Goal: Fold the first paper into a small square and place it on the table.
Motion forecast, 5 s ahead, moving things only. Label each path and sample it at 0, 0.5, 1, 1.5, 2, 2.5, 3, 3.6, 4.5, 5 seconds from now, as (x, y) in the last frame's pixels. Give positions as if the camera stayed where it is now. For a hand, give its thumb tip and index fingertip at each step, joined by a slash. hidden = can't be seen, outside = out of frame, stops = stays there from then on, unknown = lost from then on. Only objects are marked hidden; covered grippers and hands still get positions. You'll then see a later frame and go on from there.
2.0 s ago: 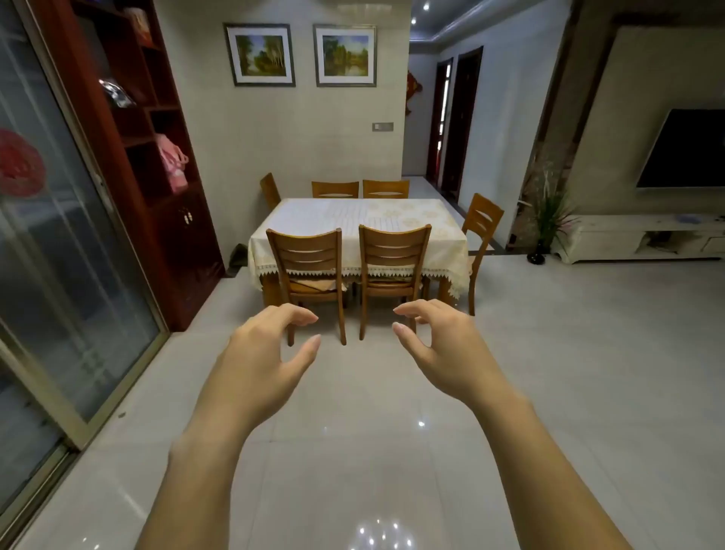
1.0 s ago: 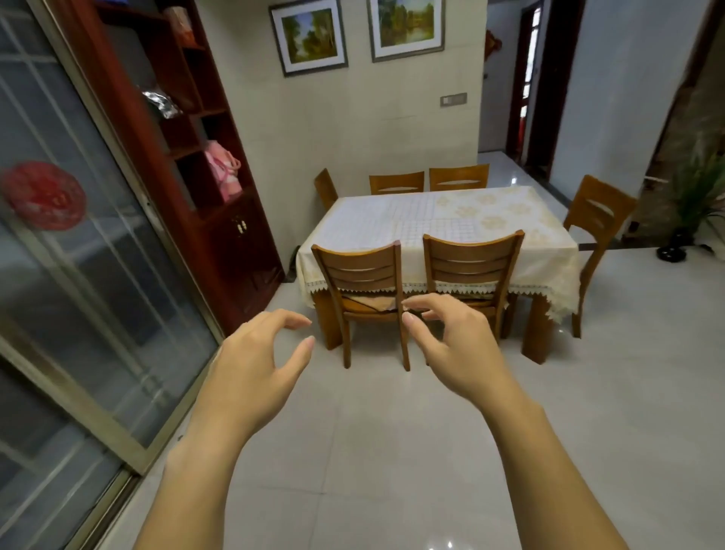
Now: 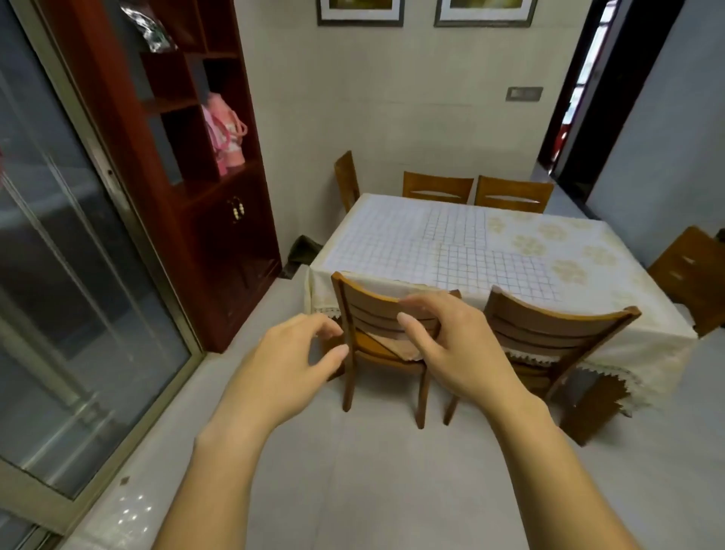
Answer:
left hand: (346, 342)/(343, 327) (310, 211)/(307, 200) (245, 191)/(244, 188) (229, 160)/(229, 156) (259, 130)/(259, 125) (308, 137)/(311, 136) (335, 135)/(341, 132) (379, 141)/(385, 140) (396, 209)/(409, 209) (397, 209)/(410, 207)
right hand: (403, 316)/(398, 299) (351, 206)/(346, 201) (280, 175)/(276, 174) (256, 154)/(256, 155) (283, 127)/(284, 128) (326, 138)/(329, 141) (352, 136)/(357, 138) (389, 141)/(394, 144) (394, 214)/(404, 218) (395, 221)/(403, 226)

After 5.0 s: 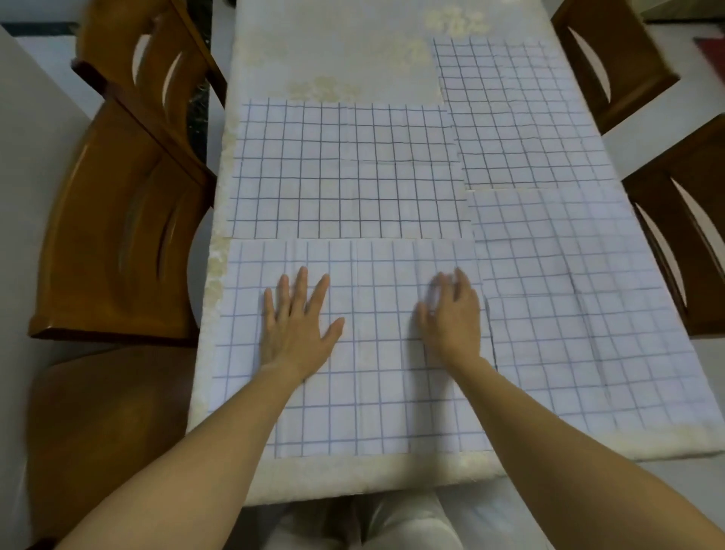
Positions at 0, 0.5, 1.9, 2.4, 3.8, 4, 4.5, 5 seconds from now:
white grid-patterned paper sheet: (353, 338) (354, 339) (362, 338) (357, 344) (280, 370) (285, 355) (284, 349) (273, 347)
left hand: (338, 314)/(319, 273) (366, 325)/(350, 281) (361, 328)/(349, 280) (363, 383)/(352, 290) (276, 280)/(272, 268) (248, 307)/(255, 305) (255, 325)/(217, 293) (262, 341)/(222, 298)
right hand: (419, 302)/(441, 274) (453, 294)/(468, 304) (494, 342)/(489, 354) (500, 344)/(506, 375) (270, 319)/(271, 285) (270, 347)/(282, 301) (286, 370)/(298, 303) (271, 370)/(279, 308)

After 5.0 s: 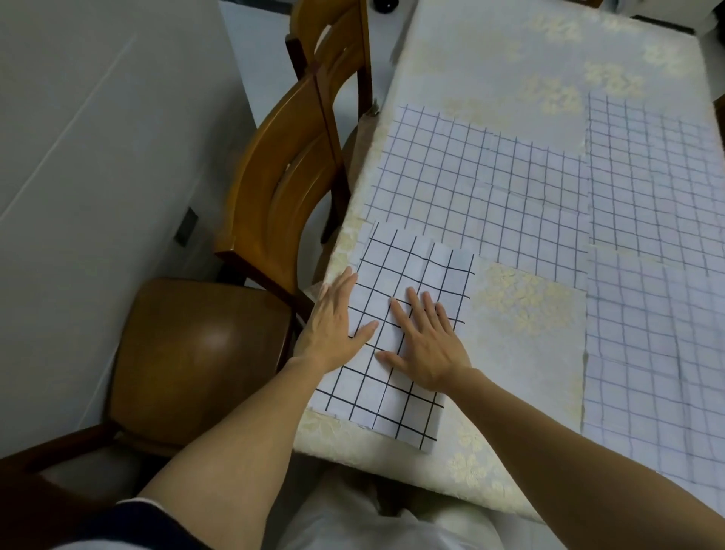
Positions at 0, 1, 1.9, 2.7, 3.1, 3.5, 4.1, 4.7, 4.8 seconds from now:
white grid-patterned paper sheet: (389, 329) (391, 329) (391, 329) (391, 329) (391, 329) (396, 331) (398, 344) (447, 366) (453, 361)
left hand: (376, 320)/(353, 271) (373, 321)/(361, 282) (464, 404)/(444, 323) (454, 432)/(450, 367) (434, 365)/(459, 341) (445, 356)/(460, 356) (442, 356)/(450, 350) (416, 287)/(409, 290) (405, 284)/(398, 286)
right hand: (378, 348)/(396, 296) (451, 301)/(465, 269) (455, 322)/(459, 292) (442, 329)/(466, 265) (439, 381)/(452, 385) (432, 396)/(451, 390) (440, 395)/(449, 407) (543, 324)/(544, 330) (549, 317)/(547, 319)

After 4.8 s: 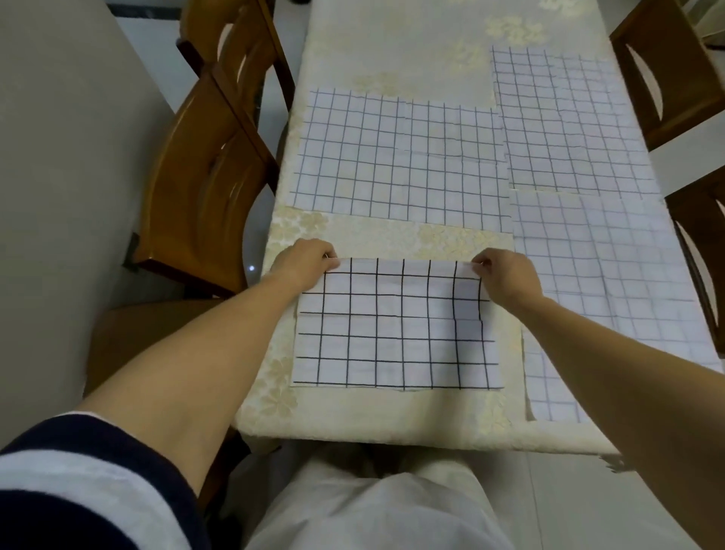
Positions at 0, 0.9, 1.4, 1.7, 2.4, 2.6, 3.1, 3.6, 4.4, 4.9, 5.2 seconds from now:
white grid-patterned paper sheet: (394, 322) (391, 314) (391, 314) (391, 314) (398, 311) (395, 312) (342, 316) stops
left hand: (338, 259)/(333, 263) (345, 283)/(330, 249) (384, 322)/(369, 284) (399, 326)/(374, 279) (397, 317)/(380, 266) (393, 316)/(377, 266) (329, 245)/(345, 265) (310, 288)/(300, 277) (380, 321)/(372, 265) (381, 304)/(388, 253) (385, 306)/(397, 283)
right hand: (477, 263)/(477, 265) (431, 282)/(449, 251) (413, 322)/(424, 286) (431, 312)/(471, 278) (471, 285)/(484, 300) (464, 279)/(475, 271) (344, 292)/(361, 251) (358, 354)/(358, 297) (373, 327)/(383, 283) (391, 327)/(417, 306) (385, 334)/(392, 336)

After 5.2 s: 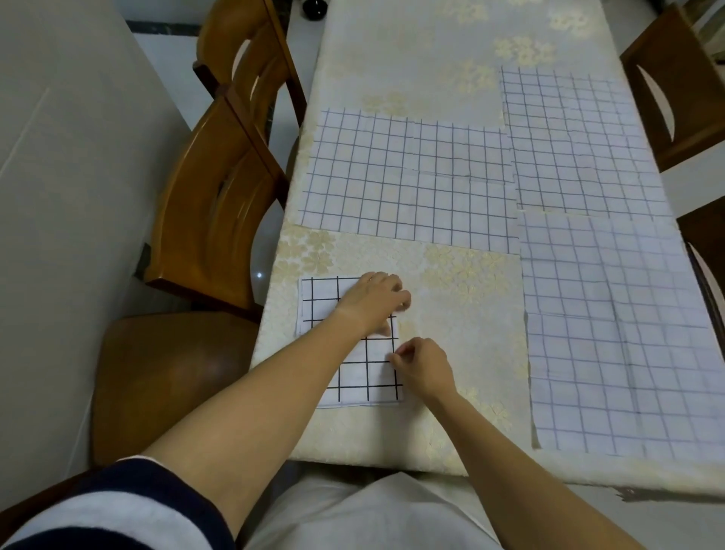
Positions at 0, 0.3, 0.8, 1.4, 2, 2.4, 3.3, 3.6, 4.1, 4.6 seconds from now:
white grid-patterned paper sheet: (349, 341) (349, 340) (383, 353) (398, 320) (398, 320) (398, 320) (392, 326) (389, 327) (359, 329) (361, 320)
left hand: (390, 327)/(402, 304) (389, 321)/(394, 309) (394, 299)/(396, 295) (367, 281)/(375, 253) (373, 291)/(366, 256) (396, 324)/(383, 279) (390, 358)/(387, 279) (393, 355)/(388, 274) (345, 288)/(341, 298) (345, 293)/(333, 278)
right hand: (389, 355)/(396, 357) (384, 354)/(400, 349) (415, 336)/(423, 339) (419, 294)/(425, 265) (414, 295)/(430, 266) (444, 305)/(468, 286) (443, 310)/(448, 312) (425, 304)/(435, 293) (373, 315)/(374, 302) (377, 343)/(383, 309)

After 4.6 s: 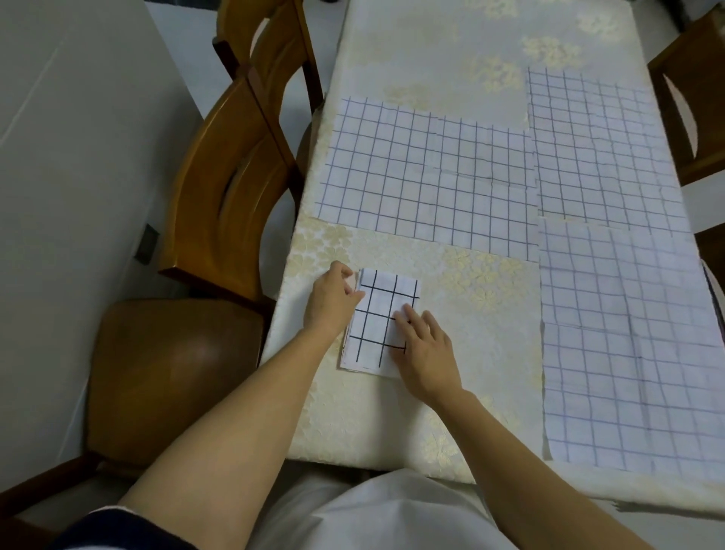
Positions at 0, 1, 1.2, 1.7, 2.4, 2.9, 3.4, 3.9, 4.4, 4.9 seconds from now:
white grid-patterned paper sheet: (379, 322) (406, 332) (416, 331) (414, 334) (414, 334) (414, 334) (419, 335) (422, 363) (486, 357) outside
left hand: (362, 292)/(350, 276) (395, 288)/(378, 276) (391, 309)/(379, 293) (407, 334)/(403, 297) (382, 331)/(381, 294) (400, 326)/(392, 285) (398, 328)/(390, 284) (399, 326)/(397, 326) (451, 322)/(451, 325) outside/(692, 448)
right hand: (393, 346)/(399, 311) (429, 302)/(431, 316) (430, 294)/(434, 298) (420, 330)/(427, 298) (442, 335)/(462, 304) (421, 335)/(441, 300) (437, 319)/(448, 309) (457, 350)/(456, 352) (547, 337)/(533, 340) outside

